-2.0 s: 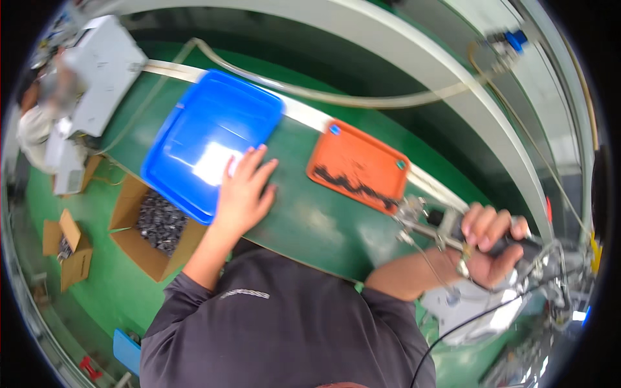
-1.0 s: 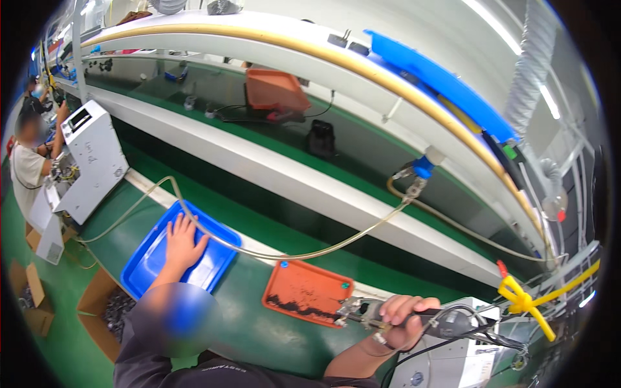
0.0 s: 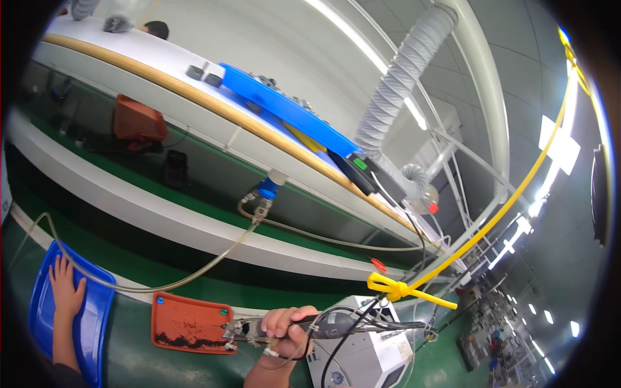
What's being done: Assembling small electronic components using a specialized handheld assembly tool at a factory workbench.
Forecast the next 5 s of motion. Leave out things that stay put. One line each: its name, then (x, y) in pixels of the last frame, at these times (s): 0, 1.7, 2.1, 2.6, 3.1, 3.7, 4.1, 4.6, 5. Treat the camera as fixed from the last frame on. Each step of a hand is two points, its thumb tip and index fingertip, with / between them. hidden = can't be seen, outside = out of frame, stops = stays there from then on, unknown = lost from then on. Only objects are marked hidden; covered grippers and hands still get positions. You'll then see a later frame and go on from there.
handheld pneumatic screwdriver: (283, 327) (237, 344) (243, 354) (253, 361) stops
right hand: (293, 328)/(298, 316) (247, 362)/(232, 322) (260, 380)/(250, 335) (278, 387)/(293, 338) outside/(324, 377) outside outside outside outside

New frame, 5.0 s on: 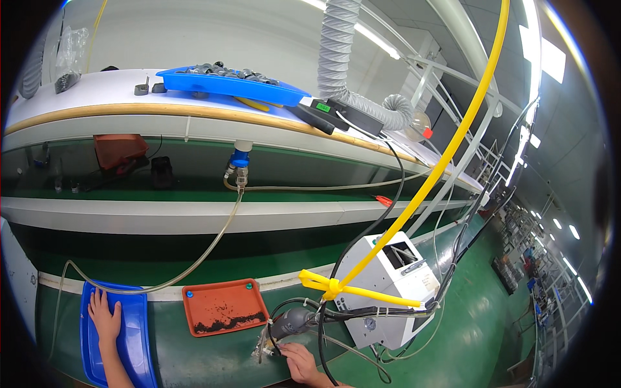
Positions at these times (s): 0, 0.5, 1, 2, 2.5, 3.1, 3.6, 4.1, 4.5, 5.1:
right hand: (288, 358)/(282, 356) (289, 358)/(294, 362) (282, 356)/(293, 362) (281, 356)/(293, 362) (292, 356)/(287, 356) (291, 364)/(289, 366) (290, 362)/(286, 363) (296, 357)/(292, 358) stops

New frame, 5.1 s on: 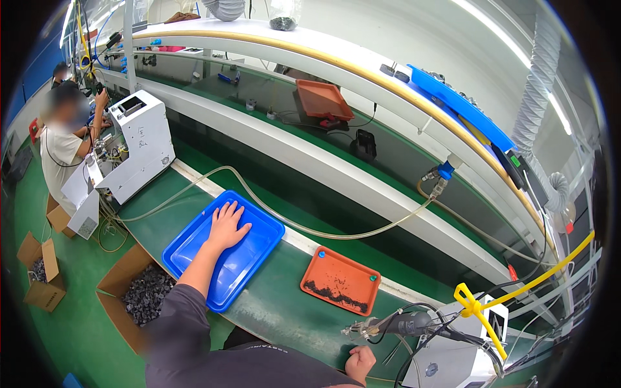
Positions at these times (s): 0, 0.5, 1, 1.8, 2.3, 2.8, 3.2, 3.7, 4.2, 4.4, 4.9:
right hand: (358, 354)/(353, 353) (358, 354)/(353, 352) (359, 354)/(355, 353) (357, 349)/(359, 345) (344, 345)/(359, 334) (336, 354)/(355, 340) (333, 376)/(345, 364) (331, 367)/(340, 356) (324, 337)/(331, 325) (322, 339)/(328, 326) outside/(378, 378)

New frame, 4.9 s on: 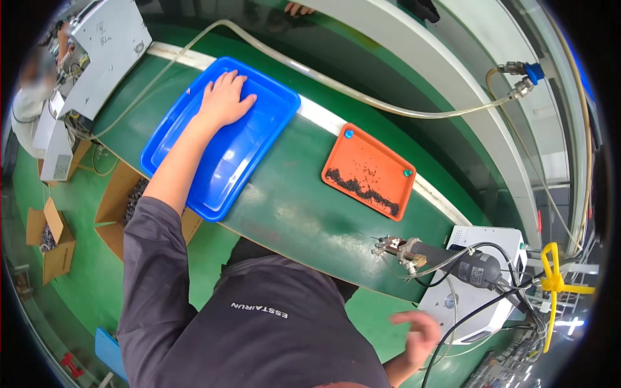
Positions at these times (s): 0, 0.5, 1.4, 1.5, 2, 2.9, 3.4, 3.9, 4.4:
handheld pneumatic screwdriver: (454, 263) (451, 243) (447, 242) (440, 230) (443, 228) (448, 224) (459, 242) (467, 263) (475, 262)
left hand: (253, 93)/(243, 72) (269, 81)/(261, 65) (275, 78)/(270, 64) (268, 78)/(261, 66) (280, 115)/(276, 93) (275, 129)/(265, 107) (275, 123)/(262, 105) (270, 124)/(257, 111) (257, 119)/(250, 110)
right hand: (407, 336)/(409, 316) (432, 261)/(469, 248) (435, 230)/(439, 222) (429, 205)/(432, 198) (428, 175)/(430, 163) (411, 185)/(411, 170) (451, 222)/(457, 204) (442, 243)/(456, 226) (443, 246)/(462, 227)

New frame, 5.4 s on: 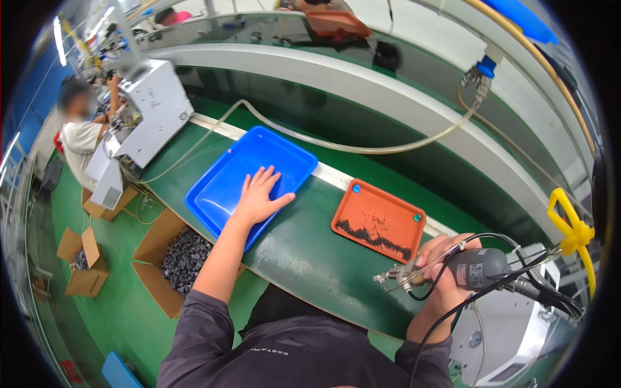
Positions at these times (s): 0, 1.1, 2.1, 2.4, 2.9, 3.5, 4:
handheld pneumatic screwdriver: (452, 270) hidden (423, 276) (428, 273) (422, 283) (403, 260) (429, 295)
small gray electronic component: hidden hidden hidden hidden hidden (202, 103) (240, 101)
left hand: (290, 198)/(278, 174) (296, 194)/(279, 170) (293, 198)/(279, 175) (291, 197)/(277, 174) (244, 116)/(238, 105) (222, 99)/(211, 95) (242, 105)/(241, 96)
right hand: (436, 265)/(455, 245) (469, 248)/(473, 213) (402, 264)/(417, 255) (413, 264)/(429, 255) (412, 291)/(421, 267) (392, 290)/(408, 256) (417, 302)/(431, 284)

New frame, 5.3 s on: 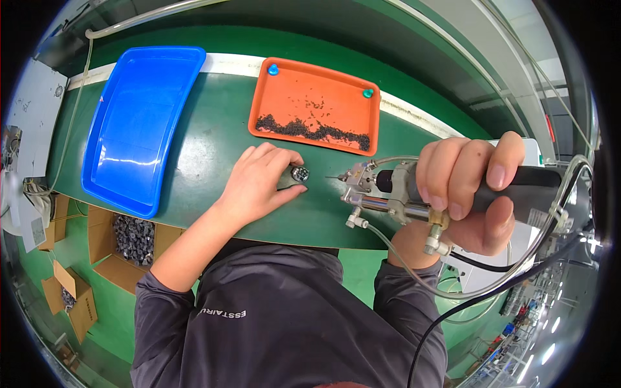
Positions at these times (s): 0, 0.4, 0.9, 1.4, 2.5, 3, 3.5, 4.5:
handheld pneumatic screwdriver: (456, 186) (418, 167) (378, 154) (377, 156) (438, 189) (396, 167) (401, 192) (385, 193)
left hand: (292, 187)/(294, 165) (293, 187)/(294, 179) (294, 187)/(295, 179) (295, 186)/(295, 178) (294, 186)/(297, 177) (294, 185)/(298, 175) (301, 193)/(300, 186) (294, 193)/(295, 186)
right hand: (507, 220)/(497, 173) (462, 194)/(451, 155) (436, 175)/(419, 145) (432, 177)/(415, 147) (513, 237)/(503, 176) (481, 195)/(458, 146) (479, 257)/(468, 192) (451, 262)/(440, 190)

